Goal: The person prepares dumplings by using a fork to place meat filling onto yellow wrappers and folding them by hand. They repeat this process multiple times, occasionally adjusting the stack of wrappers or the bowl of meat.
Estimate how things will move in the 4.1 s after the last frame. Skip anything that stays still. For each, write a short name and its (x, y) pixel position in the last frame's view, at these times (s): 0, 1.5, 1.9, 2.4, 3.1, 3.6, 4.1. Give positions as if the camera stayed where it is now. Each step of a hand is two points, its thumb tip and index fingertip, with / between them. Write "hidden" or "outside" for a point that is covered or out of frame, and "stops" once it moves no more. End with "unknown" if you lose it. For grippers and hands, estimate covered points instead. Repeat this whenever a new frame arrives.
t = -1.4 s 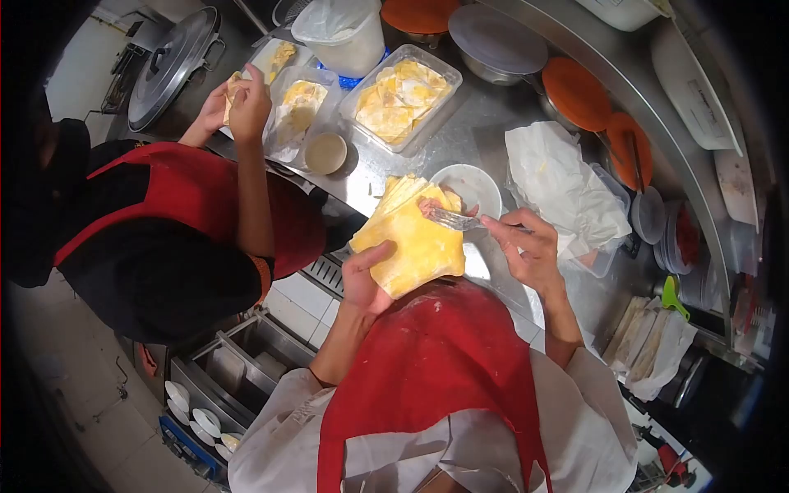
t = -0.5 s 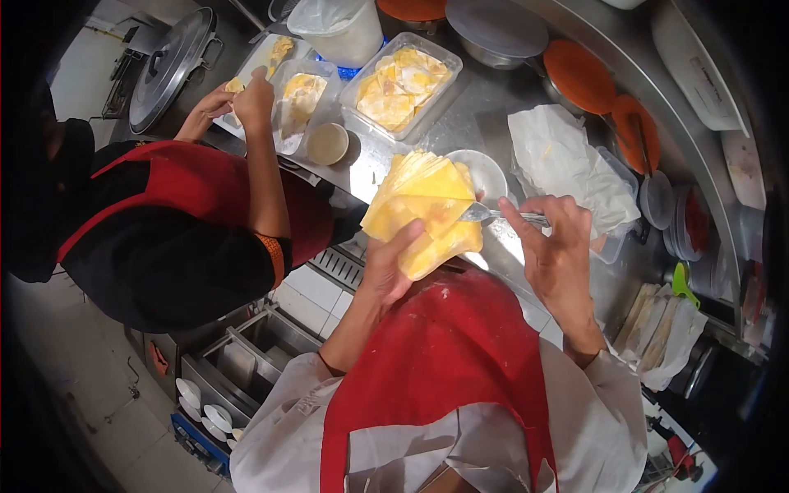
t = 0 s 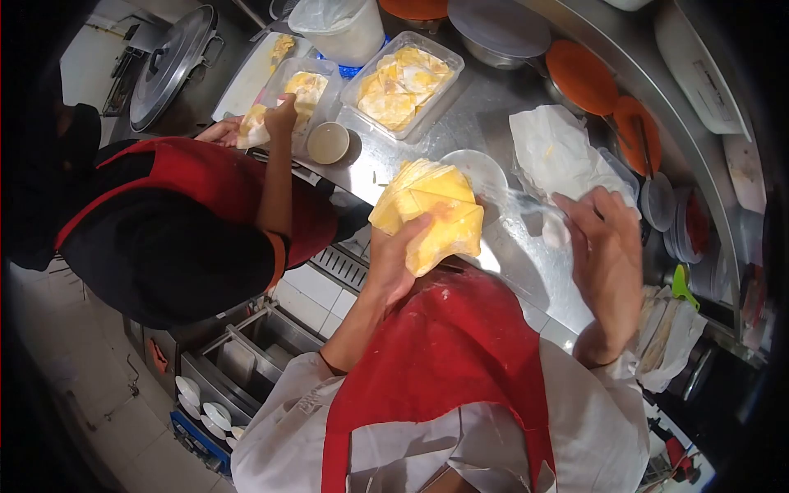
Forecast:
metal fork: (524, 202) (488, 178) (471, 206) (471, 214) (495, 216) (486, 216) (493, 220)
stack of yellow wrappers: (425, 212) (400, 234) (423, 234) (426, 234) (413, 235) (428, 235) (428, 235)
left hand: (428, 217)/(422, 187) (389, 230)/(395, 222) (414, 222)/(419, 217) (416, 224)/(421, 217) (397, 231)/(406, 221) (399, 229)/(420, 210) (395, 228)/(423, 210)
right hand: (575, 225)/(566, 202) (515, 199)/(497, 177) (487, 242)/(480, 213) (486, 244)/(478, 215) (520, 239)/(502, 222) (520, 247)/(503, 220) (531, 247)/(512, 222)

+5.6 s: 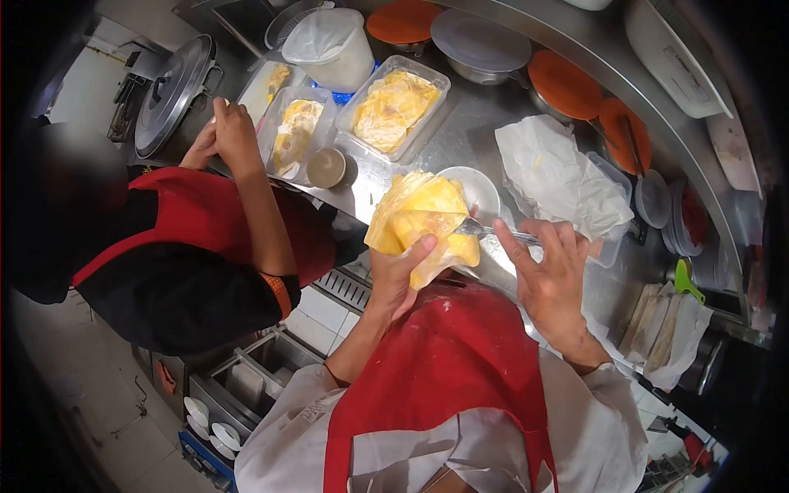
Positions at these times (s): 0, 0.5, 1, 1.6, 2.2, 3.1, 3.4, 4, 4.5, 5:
metal fork: (491, 230) (521, 227) (410, 233) (375, 101) (378, 72) (477, 212) (469, 214) (476, 216) (463, 220) (470, 240)
stack of yellow wrappers: (420, 224) (422, 223) (410, 247) (380, 235) (374, 230) (390, 248) (411, 249) (415, 249) (414, 248) (399, 245)
yellow wrapper with meat filling: (432, 239) (437, 234) (414, 239) (383, 120) (391, 98) hidden hidden hidden hidden hidden
left hand: (436, 239)/(414, 199) (426, 219)/(415, 196) (384, 227)/(404, 215) (365, 235)/(375, 221) (356, 229)/(369, 215) (368, 245)/(387, 233) (397, 234)/(414, 234) (400, 233)/(418, 232) (401, 233)/(418, 232) (365, 249)/(389, 230)
right hand: (526, 260)/(501, 223) (572, 251)/(556, 216) (435, 241)/(432, 222) (386, 109)/(388, 103) (386, 81)/(395, 77) (507, 238)/(488, 215) (492, 252)/(483, 221) (500, 245)/(486, 219) (480, 247)/(467, 228) (499, 256)/(474, 239)

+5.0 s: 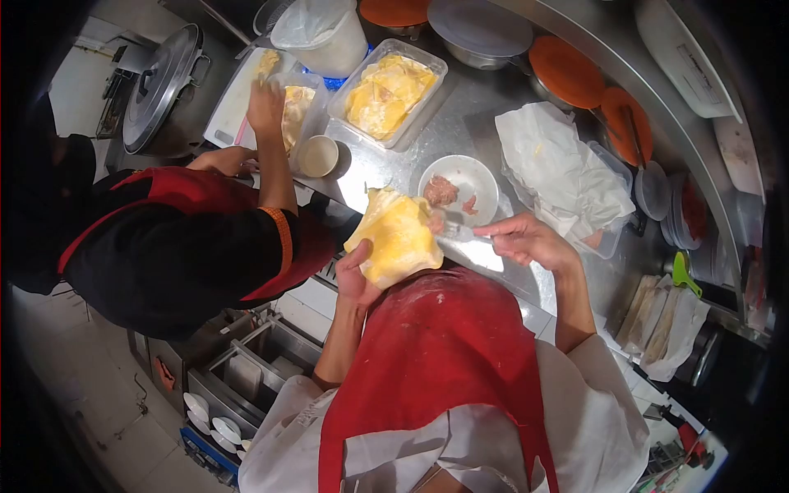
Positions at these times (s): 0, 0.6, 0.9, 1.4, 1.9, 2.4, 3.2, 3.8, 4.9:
metal fork: (470, 233) (473, 231) (483, 233) (472, 213) (473, 222) (493, 228) (417, 226) (384, 81) (468, 201)
stack of yellow wrappers: (396, 237) (413, 237) (414, 237) (416, 236) (419, 233) (425, 223) (417, 237) (384, 224) (399, 238)
yellow wrapper with meat filling: hidden (419, 241) (420, 240) (421, 238) (425, 237) (437, 236) (422, 230) (381, 104) hidden
left hand: (361, 242)/(385, 221) (380, 243)/(406, 218) (379, 239)/(409, 217) (375, 233)/(409, 210) (379, 237)/(410, 211) (440, 232)/(424, 193) (410, 232)/(420, 211) (373, 230)/(381, 211) (378, 246)/(392, 228)
right hand: (500, 249)/(474, 231) (500, 247)/(477, 231) (513, 246)/(489, 231) (505, 234)/(485, 213) (505, 230)/(490, 214) (524, 257)/(502, 219) (442, 232)/(444, 211) (397, 89)/(404, 81) (504, 235)/(485, 205)

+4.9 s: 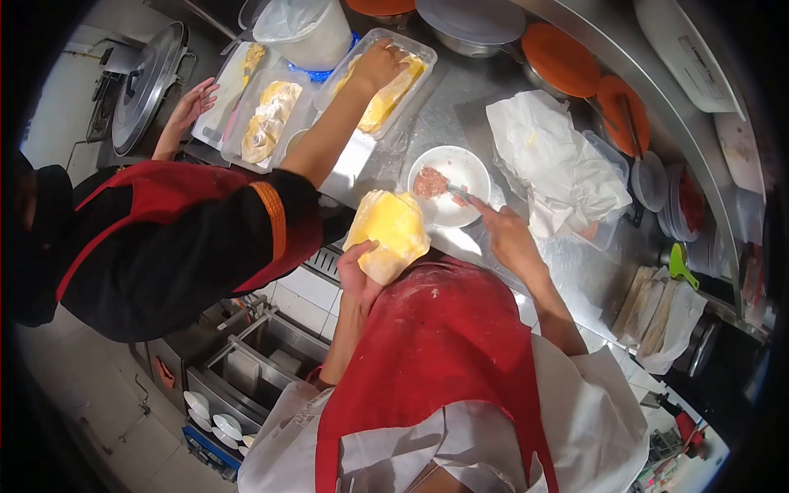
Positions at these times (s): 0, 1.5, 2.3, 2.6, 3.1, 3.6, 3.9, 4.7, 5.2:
metal fork: (459, 194) (467, 231) (479, 226) (481, 208) (487, 220) (489, 216) (487, 221) (492, 224) (456, 201)
stack of yellow wrappers: (388, 233) (399, 229) (415, 235) (422, 232) (436, 232) (427, 224) (423, 227) (419, 213) (407, 218)
yellow wrapper with meat filling: hidden (404, 232) (421, 237) (426, 234) (439, 234) (431, 226) (428, 230) (427, 226) (416, 218)
left hand: (367, 242)/(381, 222) (384, 241)/(399, 219) (394, 243)/(415, 217) (395, 239)/(421, 211) (415, 240)/(438, 211) (412, 240)/(429, 207) (405, 246)/(421, 209) (441, 220)/(423, 182) (398, 220)/(402, 191)
right hand: (496, 228)/(476, 198) (497, 245)/(472, 229) (506, 245)/(484, 223) (520, 242)/(496, 213) (516, 244)/(498, 222) (522, 239)/(504, 220) (510, 234)/(497, 218) (522, 251)/(502, 215) (483, 221)/(477, 201)

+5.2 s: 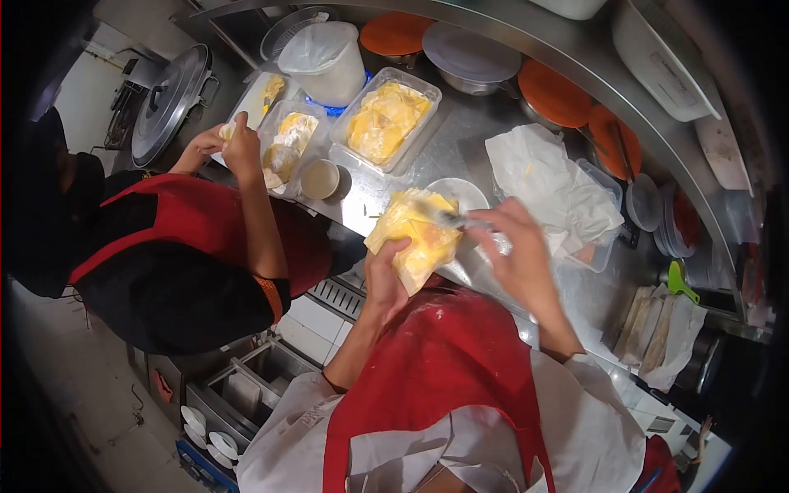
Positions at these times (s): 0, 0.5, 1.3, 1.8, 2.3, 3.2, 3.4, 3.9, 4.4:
metal fork: (456, 221) (399, 236) (421, 120) (458, 219) (455, 226) (464, 245) (454, 247) (457, 229) (460, 227)
stack of yellow wrappers: (413, 239) (406, 248) (378, 252) (404, 255) (407, 255) (396, 259) (402, 254) (414, 249) (389, 264)
yellow wrapper with meat filling: (422, 242) (405, 236) (385, 121) (385, 121) (385, 121) (385, 121) (385, 121) hidden hidden
yellow wrapper with meat filling: hidden hidden hidden hidden hidden hidden (408, 258) (419, 251) (394, 265)
left hand: (406, 240)/(409, 216) (377, 241)/(397, 223) (369, 254)/(376, 240) (397, 246)/(406, 244) (400, 245)/(408, 240) (381, 256)/(396, 245) (381, 256)/(398, 239) (387, 246)/(414, 231) (372, 261)/(389, 248)
right hand: (480, 238)/(475, 221) (425, 236)/(424, 224) (444, 131)/(438, 123) (481, 257)/(472, 225) (472, 260)/(460, 233) (491, 263)/(468, 250) (481, 263)/(457, 245) (489, 258)/(467, 233) (495, 260)/(475, 231)

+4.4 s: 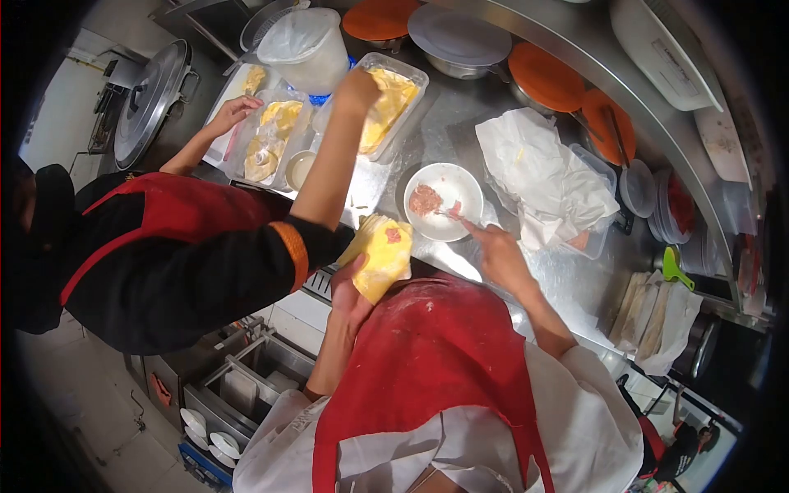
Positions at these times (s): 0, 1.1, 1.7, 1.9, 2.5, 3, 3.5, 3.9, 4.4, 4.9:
metal fork: (451, 216) (438, 232) (444, 236) (451, 240) (478, 239) (507, 231) (396, 240) (380, 223) (382, 77) (453, 209)
stack of yellow wrappers: (378, 256) (392, 253) (393, 247) (395, 244) (404, 230) (407, 226) (390, 237) (389, 238) (370, 244) (381, 250)
yellow wrapper with meat filling: (383, 258) (397, 255) (401, 249) (403, 245) (418, 242) (423, 236) (403, 252) (401, 239) (370, 108) (370, 108)
left hand: (360, 255)/(378, 240) (373, 252)/(391, 237) (369, 250)/(389, 229) (372, 253)/(391, 227) (409, 248)/(397, 205) (418, 233)/(400, 200) (385, 252)/(385, 222) (363, 236)/(383, 218) (332, 259)/(355, 230) (374, 250)/(385, 239)
right hand: (488, 249)/(466, 220) (466, 252)/(445, 236) (480, 249)/(456, 233) (474, 247)/(456, 233) (512, 264)/(482, 227) (556, 255)/(539, 220) (417, 246)/(422, 229) (404, 222)/(406, 209) (395, 81)/(397, 81) (484, 240)/(465, 211)

